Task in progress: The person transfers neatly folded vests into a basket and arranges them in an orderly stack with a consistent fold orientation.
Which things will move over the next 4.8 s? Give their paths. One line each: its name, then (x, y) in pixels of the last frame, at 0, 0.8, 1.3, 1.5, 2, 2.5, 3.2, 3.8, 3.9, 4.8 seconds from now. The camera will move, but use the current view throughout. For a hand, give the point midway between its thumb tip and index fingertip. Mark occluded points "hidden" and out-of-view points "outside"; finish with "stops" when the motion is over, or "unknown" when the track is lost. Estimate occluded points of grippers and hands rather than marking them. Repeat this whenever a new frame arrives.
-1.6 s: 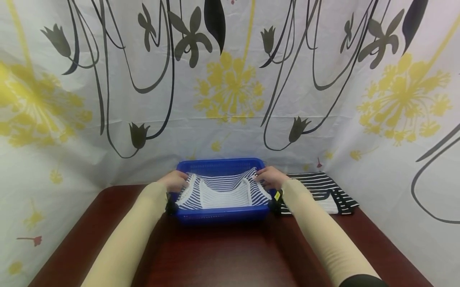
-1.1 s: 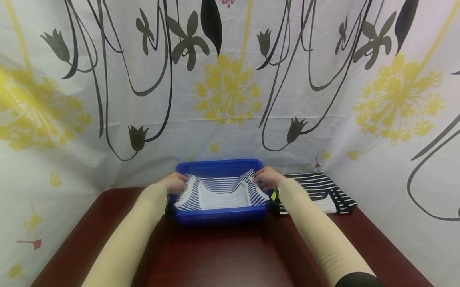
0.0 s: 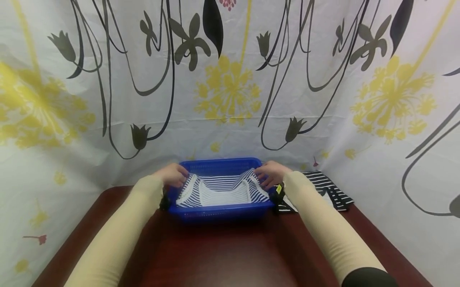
black vest with white stripes: (323, 191) (323, 191) (323, 191) (323, 191) (323, 191) (323, 191) (323, 191) (315, 178) (314, 178) (321, 188)
left hand: (190, 177) (204, 182) (205, 186) (204, 187) (198, 187) (248, 177) (298, 188) (281, 194) (279, 194) (285, 195)
right hand: (260, 172) (251, 173) (253, 175) (252, 175) (245, 176) (287, 161) (342, 184) (338, 192) (336, 193) (345, 203)

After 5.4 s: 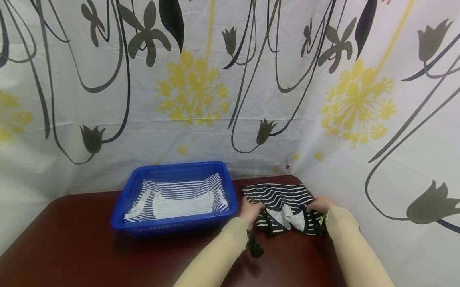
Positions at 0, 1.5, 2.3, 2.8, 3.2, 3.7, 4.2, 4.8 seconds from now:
black vest with white stripes: (282, 207) (290, 220) (298, 224) (306, 227) (306, 230) (306, 223) (294, 219) (279, 213)
left hand: (258, 201) (260, 213) (266, 207) (274, 203) (276, 200) (273, 196) (267, 189) (257, 185)
right hand: (316, 210) (330, 216) (339, 212) (345, 210) unknown

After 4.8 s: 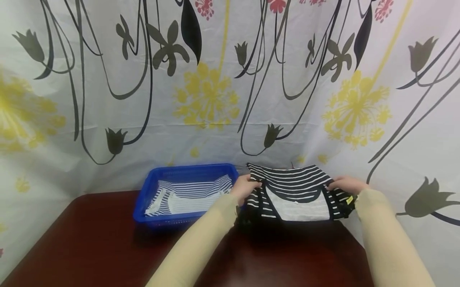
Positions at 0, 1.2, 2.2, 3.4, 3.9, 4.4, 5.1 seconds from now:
black vest with white stripes: (294, 195) (278, 187) (254, 180) (222, 177) (210, 176) (200, 175) (197, 177)
left hand: (266, 183) (249, 174) (226, 170) (192, 167) (179, 165) (168, 165) (165, 167)
right hand: (333, 190) (316, 181) (292, 173) (261, 169) (249, 167) (239, 164) (235, 167)

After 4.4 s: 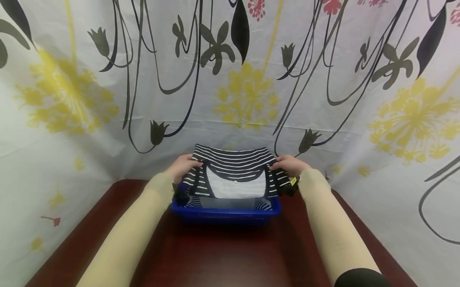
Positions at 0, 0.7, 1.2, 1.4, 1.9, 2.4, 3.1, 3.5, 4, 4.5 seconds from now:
black vest with white stripes: (235, 174) (232, 175) (230, 177) (230, 178) (230, 179) (229, 181) (228, 183) stops
left hand: (206, 161) (202, 163) (202, 165) (201, 165) (201, 167) (200, 168) stops
right hand: (275, 166) (270, 170) (269, 173) (268, 173) (268, 174) (267, 175) (265, 177) (265, 177) stops

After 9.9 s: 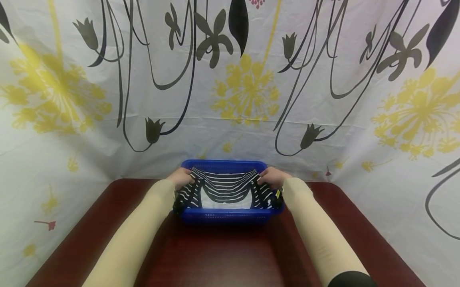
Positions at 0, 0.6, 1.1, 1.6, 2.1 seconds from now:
right hand: (263, 183) (264, 181) (266, 182) (268, 181) (266, 174)

